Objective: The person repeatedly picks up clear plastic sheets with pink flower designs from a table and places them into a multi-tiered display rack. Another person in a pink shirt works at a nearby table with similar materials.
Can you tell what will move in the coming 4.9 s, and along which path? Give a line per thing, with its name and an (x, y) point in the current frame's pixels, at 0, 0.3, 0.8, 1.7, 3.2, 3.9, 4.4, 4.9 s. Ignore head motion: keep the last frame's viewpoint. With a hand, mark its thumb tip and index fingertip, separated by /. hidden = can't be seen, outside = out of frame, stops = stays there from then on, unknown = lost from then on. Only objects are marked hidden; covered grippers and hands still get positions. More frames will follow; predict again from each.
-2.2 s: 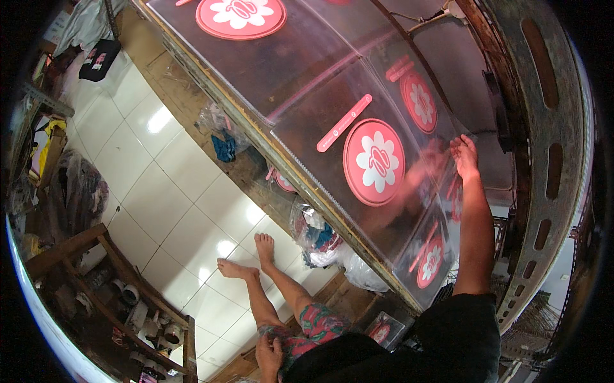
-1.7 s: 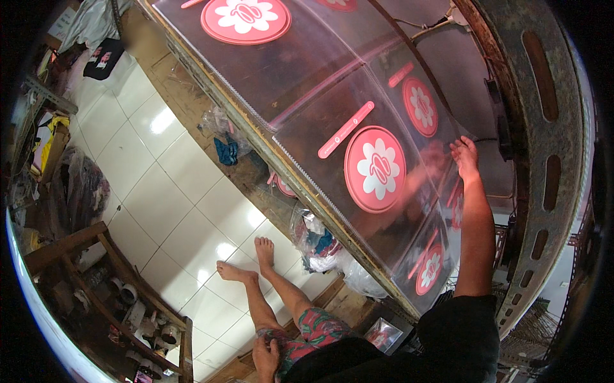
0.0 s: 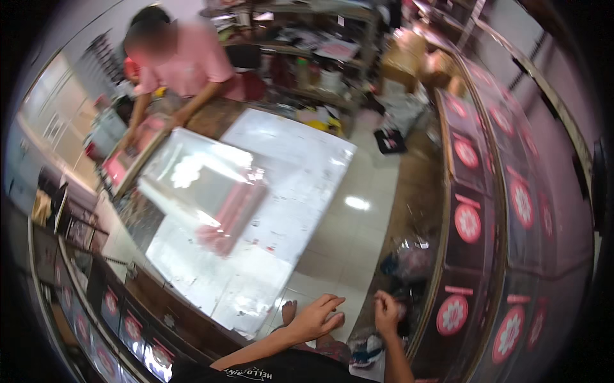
clear plastic sheet with pink flower: hidden hidden hidden (115, 157) (285, 248) (380, 300) (454, 304) (453, 315)
left hand: (340, 317)/(342, 301) (250, 278)/(246, 264) (208, 267)/(199, 253) (209, 270)/(200, 259) (319, 306)/(330, 284) (272, 280)/(272, 264) (268, 281)/(265, 266) (267, 280)/(265, 266)
right hand: (383, 300)/(383, 293) (333, 310)/(336, 303) (335, 328)/(339, 326) (328, 305)/(331, 302) (326, 308)/(333, 292) (422, 312)/(425, 304) (455, 340)/(458, 334) (439, 357)/(442, 354)

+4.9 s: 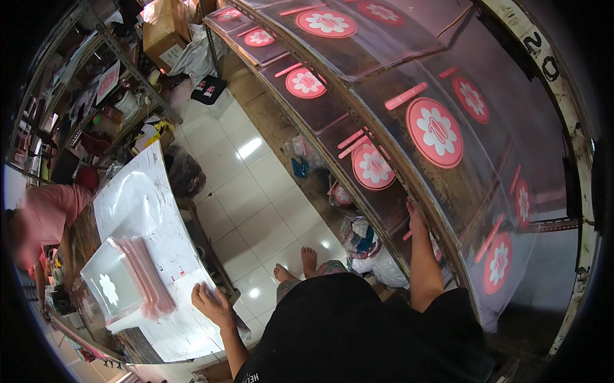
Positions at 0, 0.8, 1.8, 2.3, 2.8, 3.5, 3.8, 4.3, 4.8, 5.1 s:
clear plastic sheet with pink flower: hidden hidden hidden hidden (81, 341) (92, 317) (113, 318) (173, 309) (306, 298) (390, 230)
left hand: (216, 291)/(202, 285) (216, 291)/(202, 285) (215, 290)/(201, 284) (214, 289)/(204, 282) (191, 327)/(189, 320) (117, 321)/(103, 318) (141, 320)/(131, 316) (229, 316)/(214, 299) (286, 331)/(277, 311) (304, 332)/(301, 320)
right hand: (414, 199)/(415, 194) (413, 191)/(416, 187) (400, 203)/(402, 199) (333, 237)/(331, 231) (313, 273)/(313, 266) (302, 267)/(304, 261) (301, 275)/(301, 272) (229, 325)/(217, 308) (363, 281)/(362, 275) (448, 238)/(451, 227)

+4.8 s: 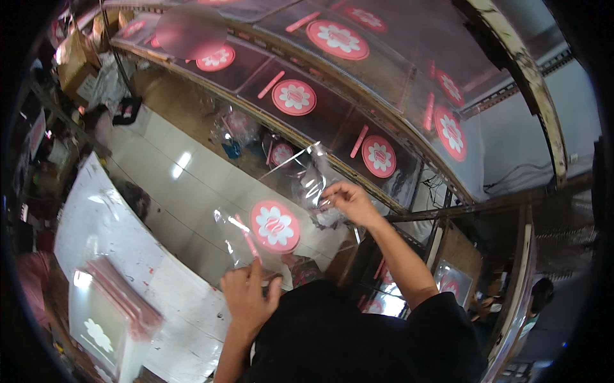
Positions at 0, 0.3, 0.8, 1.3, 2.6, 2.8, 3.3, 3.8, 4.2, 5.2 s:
clear plastic sheet with pink flower: (276, 224) (331, 147) (403, 120) (401, 117) hidden hidden hidden hidden hidden hidden
left hand: (277, 279)/(256, 258) (300, 285)/(290, 273) (306, 280)/(298, 273) (306, 278)/(298, 272) (305, 267)/(298, 259) (288, 276)/(283, 264) (194, 343)/(176, 340) (201, 357)/(186, 364) (199, 357)/(184, 362) (118, 376)/outside
right hand: (328, 198)/(323, 193) (391, 138)/(389, 129) (439, 141)/(439, 136) (435, 138)/(436, 134) (380, 155)/(379, 150) (318, 213)/(314, 205) (302, 252)/(300, 248) (259, 241)/(256, 236) (278, 248)/(278, 242) (281, 253)/(279, 247)

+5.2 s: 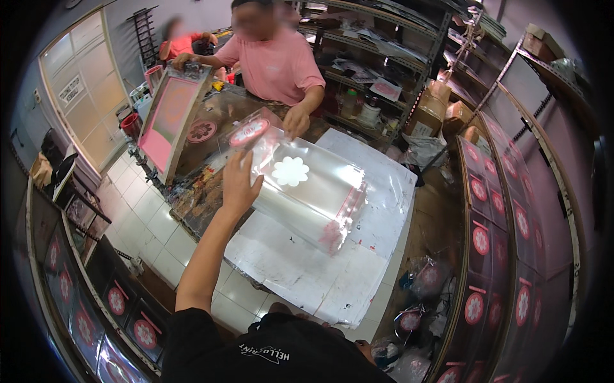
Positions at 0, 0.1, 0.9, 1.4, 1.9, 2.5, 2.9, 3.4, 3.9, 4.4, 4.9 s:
clear plastic sheet with pink flower: (250, 132) (261, 146) (300, 179) (406, 288) (426, 336) (442, 379) (436, 382) outside outside stops
left hand: (260, 177)/(251, 153) (279, 180)/(275, 152) (318, 211)/(312, 209) (399, 324)/(392, 320) (404, 353)/(409, 348) (386, 347)/(386, 343) (384, 348)/(385, 344) (380, 349)/(381, 344) (376, 347)/(377, 343) stops
right hand: (354, 342)/(357, 339) (353, 344)/(355, 341) (363, 331)/(364, 328) (406, 329)/(410, 319) (432, 369)/(440, 363) outside outside outside outside outside outside

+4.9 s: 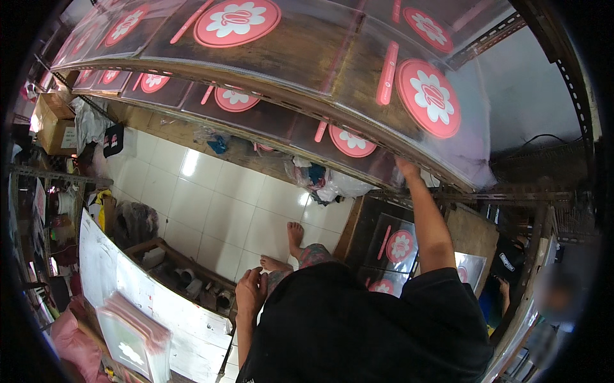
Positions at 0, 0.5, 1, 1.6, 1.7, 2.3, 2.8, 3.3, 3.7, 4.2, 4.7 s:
clear plastic sheet with pink flower: hidden hidden hidden outside outside (132, 350) (150, 350) (172, 330) (251, 351) (512, 364) (524, 277)
left hand: (265, 275)/(261, 270) (267, 272)/(264, 267) (266, 277)/(262, 273) (234, 316)/(228, 309) (210, 339)/(203, 332) (154, 361)/(141, 363) (172, 366)/(162, 363) (226, 349)/(210, 338) (259, 382)/(251, 378) (275, 324)/(278, 319) (328, 287)/(331, 280)
right hand: (389, 152)/(399, 146) (372, 184)/(377, 168) (372, 181)/(377, 166) (299, 243)/(298, 236) (293, 237)/(292, 231) (277, 255)/(276, 247) (267, 270)/(266, 265) (204, 342)/(198, 324) (298, 349)/(278, 329) unknown

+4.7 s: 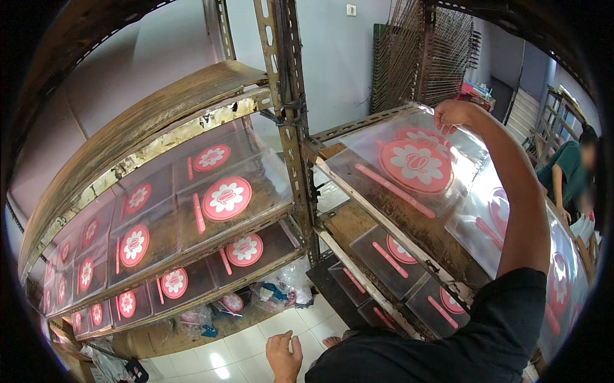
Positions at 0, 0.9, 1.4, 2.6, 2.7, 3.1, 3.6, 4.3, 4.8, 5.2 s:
clear plastic sheet with pink flower: (416, 165) (428, 150) stops
left hand: (295, 338)/(292, 333) (299, 337)/(296, 331) (302, 348)/(297, 342) outside stops
right hand: (444, 130)/(440, 128) (459, 120)/(454, 121) (448, 97)/(446, 95) outside (281, 379)/(284, 380) (345, 374)/(346, 373) (335, 379)/(333, 377) outside/(345, 381) outside outside

